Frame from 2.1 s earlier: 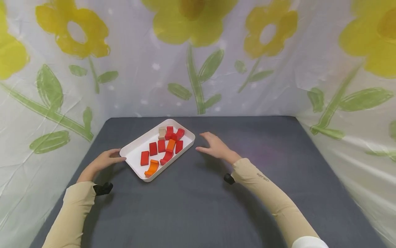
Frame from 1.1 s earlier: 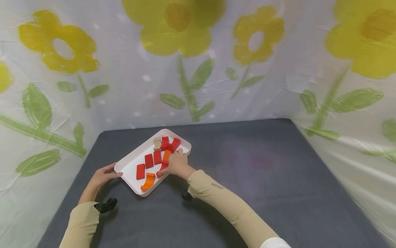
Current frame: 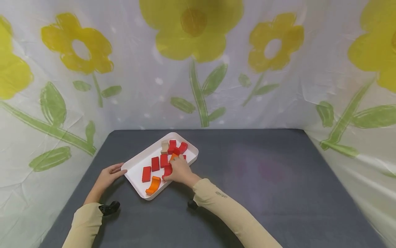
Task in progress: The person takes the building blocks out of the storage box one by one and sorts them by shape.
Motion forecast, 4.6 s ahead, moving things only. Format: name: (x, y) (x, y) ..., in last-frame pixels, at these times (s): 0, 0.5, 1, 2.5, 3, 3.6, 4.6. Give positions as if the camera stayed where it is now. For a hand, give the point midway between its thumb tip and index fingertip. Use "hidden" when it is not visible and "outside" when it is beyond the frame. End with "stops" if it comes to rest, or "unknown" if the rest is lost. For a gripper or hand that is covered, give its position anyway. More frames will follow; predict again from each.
red arch block: (168, 171) (170, 164) (176, 161) (201, 167) (202, 169) (201, 168) (198, 167)
right hand: (164, 171) (167, 165) (175, 160) (200, 166) (201, 168) (200, 168) (171, 154)

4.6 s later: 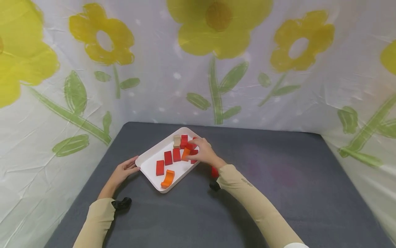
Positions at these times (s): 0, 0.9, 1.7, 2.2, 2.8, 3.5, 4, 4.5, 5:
red arch block: (191, 146) (191, 146) (191, 146) (192, 144) (194, 141) (207, 146) (224, 162) (225, 169) (223, 168)
right hand: (184, 150) (181, 156) (181, 150) (188, 144) (189, 142) (204, 146) (221, 161) (222, 167) (221, 167)

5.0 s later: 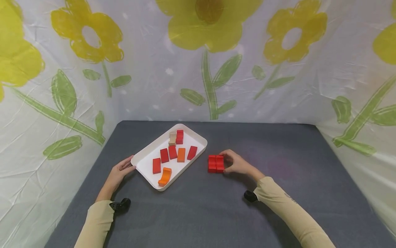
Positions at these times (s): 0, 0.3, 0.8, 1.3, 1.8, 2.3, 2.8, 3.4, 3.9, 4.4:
red arch block: (220, 164) (220, 163) (219, 163) (208, 164) stops
right hand: (218, 163) (218, 163) (218, 163) (218, 151) (201, 136) (184, 131) (176, 132) (176, 135) (174, 138) (178, 139)

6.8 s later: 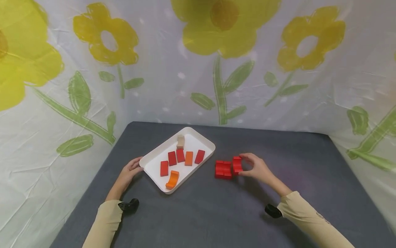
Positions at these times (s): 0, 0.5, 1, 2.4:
red arch block: (237, 165) (236, 170) (235, 170) (236, 174)

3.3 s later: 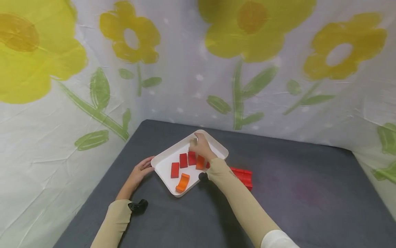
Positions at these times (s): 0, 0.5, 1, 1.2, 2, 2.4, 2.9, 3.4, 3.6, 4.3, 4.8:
natural wood arch block: (193, 144) (193, 144) (194, 144) (195, 144) (203, 137) (216, 144) (248, 163) (261, 181) (260, 182) (258, 180) (257, 180)
right hand: (188, 140) (188, 144) (189, 142) (190, 142) (200, 136) (213, 142) (244, 162) (257, 178) (256, 179) (253, 178) (252, 178)

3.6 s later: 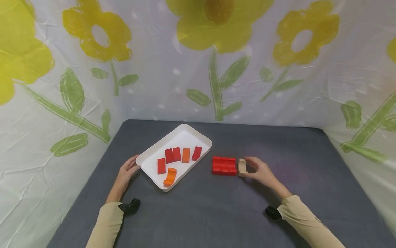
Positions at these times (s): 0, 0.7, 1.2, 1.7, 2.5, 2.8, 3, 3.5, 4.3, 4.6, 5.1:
orange arch block: (170, 177) (170, 177) (170, 177) (170, 177) (170, 177) (170, 177) (170, 177) (171, 176) (169, 175) (168, 174) (179, 165)
right hand: (240, 166) (237, 165) (236, 165) (236, 152) (190, 144) (171, 156) (165, 166) (165, 175) (163, 176) (162, 174) (174, 165)

